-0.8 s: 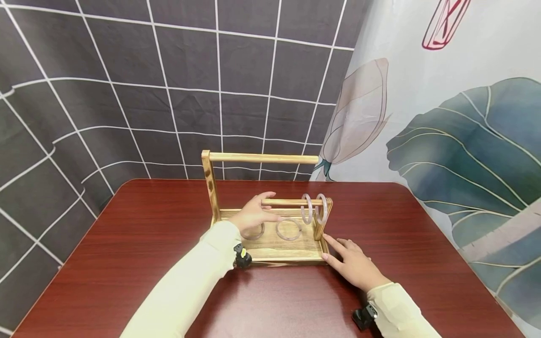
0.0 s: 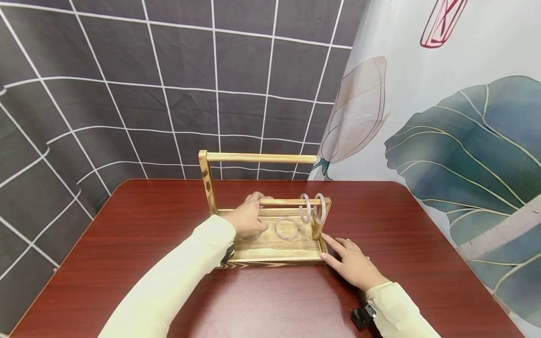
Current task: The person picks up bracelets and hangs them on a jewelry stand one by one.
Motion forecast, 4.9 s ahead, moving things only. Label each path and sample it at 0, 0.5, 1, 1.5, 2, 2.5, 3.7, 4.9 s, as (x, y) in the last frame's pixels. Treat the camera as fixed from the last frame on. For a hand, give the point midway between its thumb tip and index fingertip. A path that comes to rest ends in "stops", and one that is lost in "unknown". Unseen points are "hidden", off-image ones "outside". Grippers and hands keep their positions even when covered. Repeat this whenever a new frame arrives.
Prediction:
left hand: (271, 213) (278, 220) (285, 222) (291, 223) (294, 227) (295, 232) (289, 235) (285, 234)

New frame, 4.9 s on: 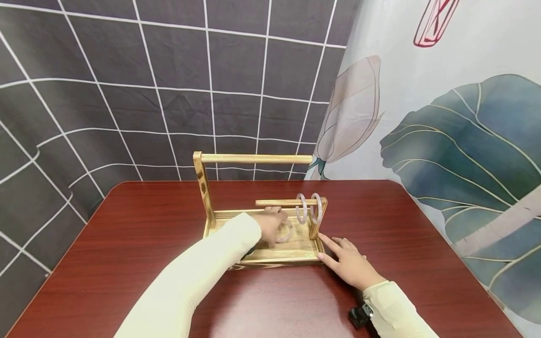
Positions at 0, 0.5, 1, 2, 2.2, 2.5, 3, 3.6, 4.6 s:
translucent pale pink bracelet: (281, 232) (275, 226) (265, 222) (254, 218) (251, 217) (247, 215) (240, 213) (242, 209) (254, 206)
left hand: (282, 235) (274, 232) (264, 225) (256, 221) (255, 222) (250, 221) (244, 217) (246, 212) (257, 208)

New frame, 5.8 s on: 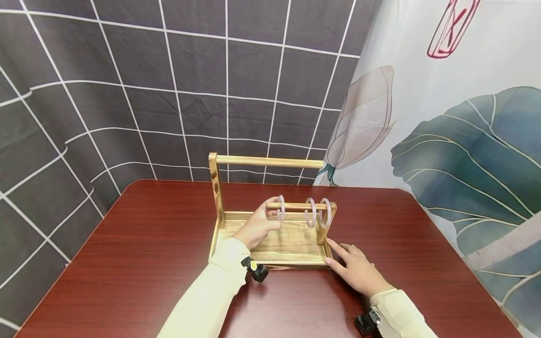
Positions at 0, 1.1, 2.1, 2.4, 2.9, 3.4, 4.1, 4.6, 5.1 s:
translucent pale pink bracelet: (281, 209) (294, 211) stops
left hand: (284, 212) (297, 213) (300, 214) (300, 215) (301, 215) (296, 219) (279, 212) (269, 216) (266, 217)

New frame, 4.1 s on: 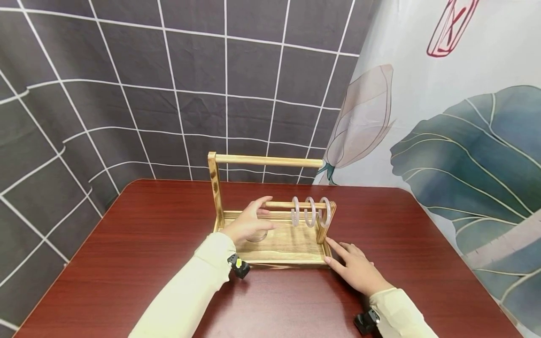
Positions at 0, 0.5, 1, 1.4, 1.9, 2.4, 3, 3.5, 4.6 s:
left hand: (278, 212) (269, 216) (265, 217) (262, 223) (259, 229) (260, 233) (261, 236) (259, 236) (256, 239)

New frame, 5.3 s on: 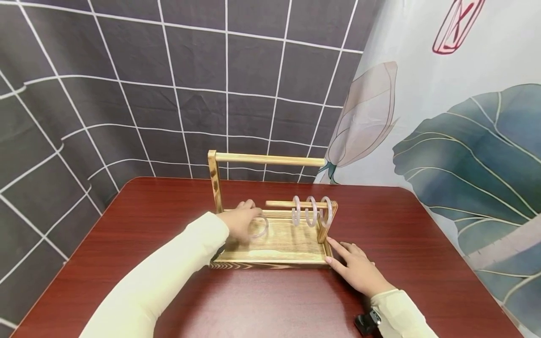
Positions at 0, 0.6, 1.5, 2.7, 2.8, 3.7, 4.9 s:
translucent pale pink bracelet: (257, 226) (253, 219) (248, 216) (254, 208) (255, 208) (268, 206) (278, 208)
left hand: (258, 229) (254, 223) (252, 219) (256, 212) (258, 211) (271, 210) (280, 212)

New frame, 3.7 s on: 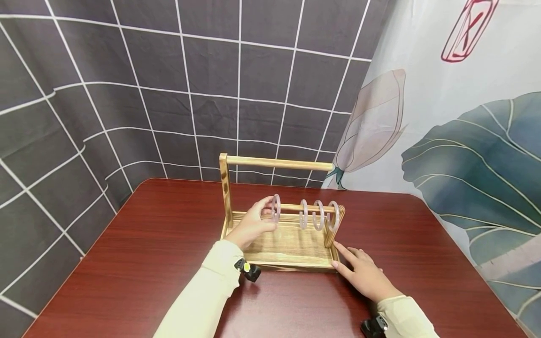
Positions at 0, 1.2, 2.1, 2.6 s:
translucent pale pink bracelet: (276, 208) (286, 211) stops
left hand: (279, 212) (288, 215) (291, 215) (292, 218)

